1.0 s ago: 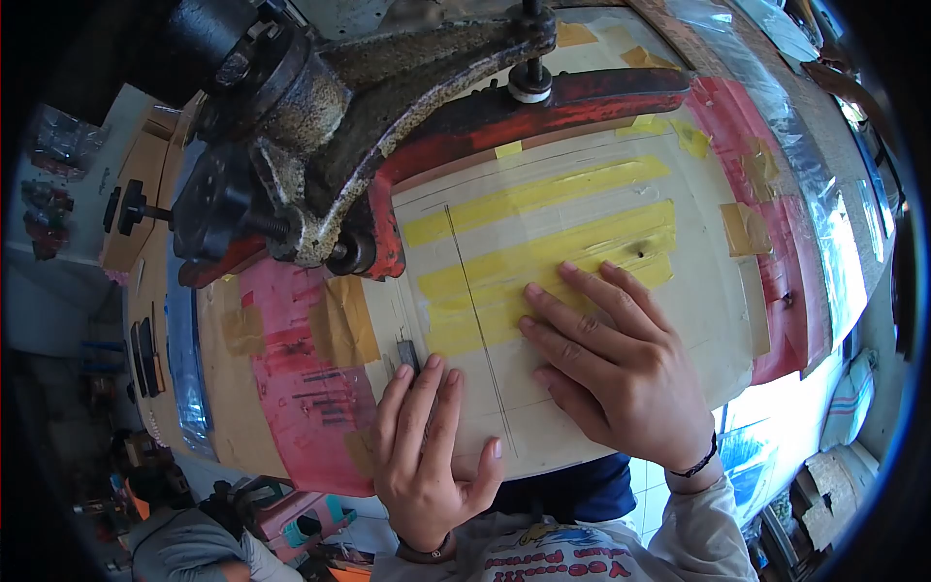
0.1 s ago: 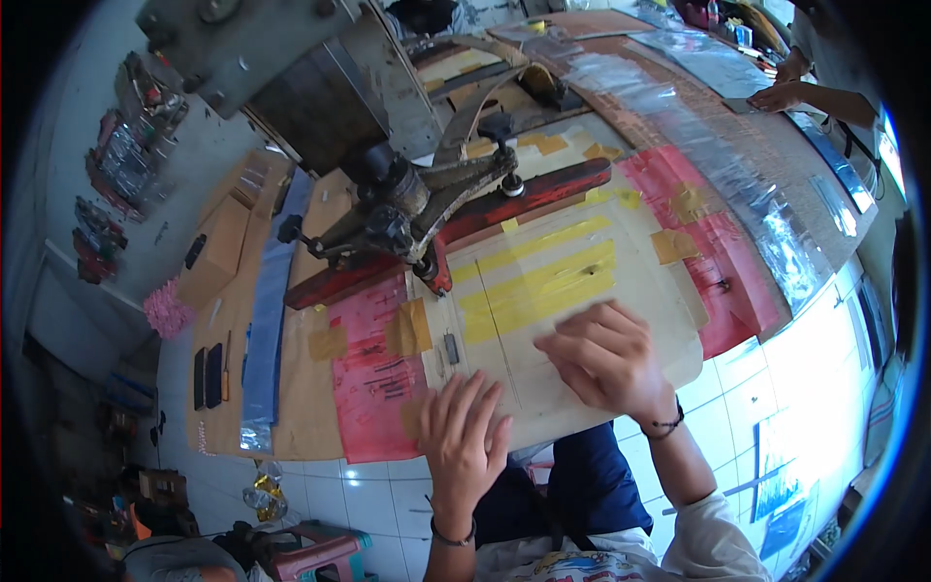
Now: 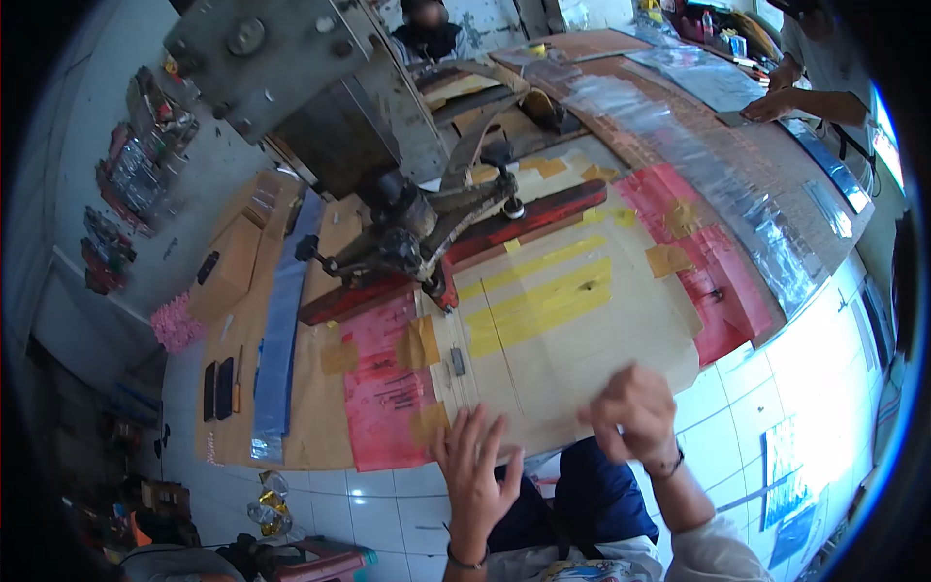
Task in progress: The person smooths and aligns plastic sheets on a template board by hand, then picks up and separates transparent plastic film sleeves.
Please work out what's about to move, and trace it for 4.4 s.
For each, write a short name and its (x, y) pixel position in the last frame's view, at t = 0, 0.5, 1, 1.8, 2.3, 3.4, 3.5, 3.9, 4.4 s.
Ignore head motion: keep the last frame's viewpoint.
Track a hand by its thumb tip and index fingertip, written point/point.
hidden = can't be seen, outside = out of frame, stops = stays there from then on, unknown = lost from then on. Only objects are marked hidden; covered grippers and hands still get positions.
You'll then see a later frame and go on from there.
left hand: (518, 453)/(502, 419) (534, 489)/(508, 455) (536, 485)/(513, 454) (544, 464)/(528, 438) (554, 441)/(534, 395) (541, 439)/(535, 403) stops
right hand: (588, 412)/(582, 410) (576, 445)/(589, 414) (568, 408)/(568, 388) (570, 408)/(573, 388) (569, 409)/(573, 389) (566, 412)/(572, 392) (566, 413)/(572, 393) (567, 420)/(573, 401) (571, 420)/(576, 401)

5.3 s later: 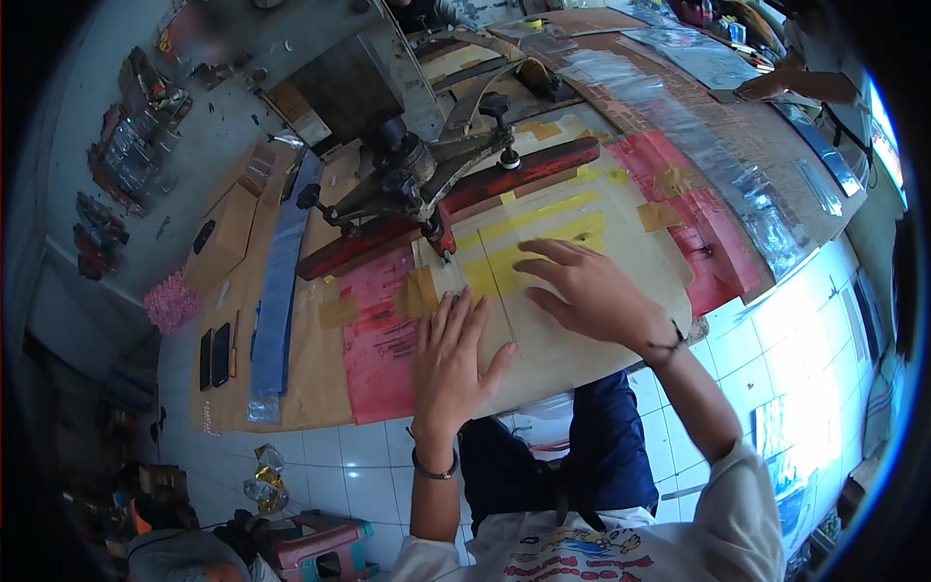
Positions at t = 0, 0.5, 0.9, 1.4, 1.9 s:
left hand: (507, 346)/(482, 299) (509, 347)/(480, 295) (506, 343)/(472, 297) (523, 350)/(477, 304) (509, 323)/(520, 296)
right hand: (534, 293)/(528, 266) (497, 293)/(485, 252) (525, 323)/(515, 285) (527, 304)/(535, 286) (522, 214)/(525, 203)

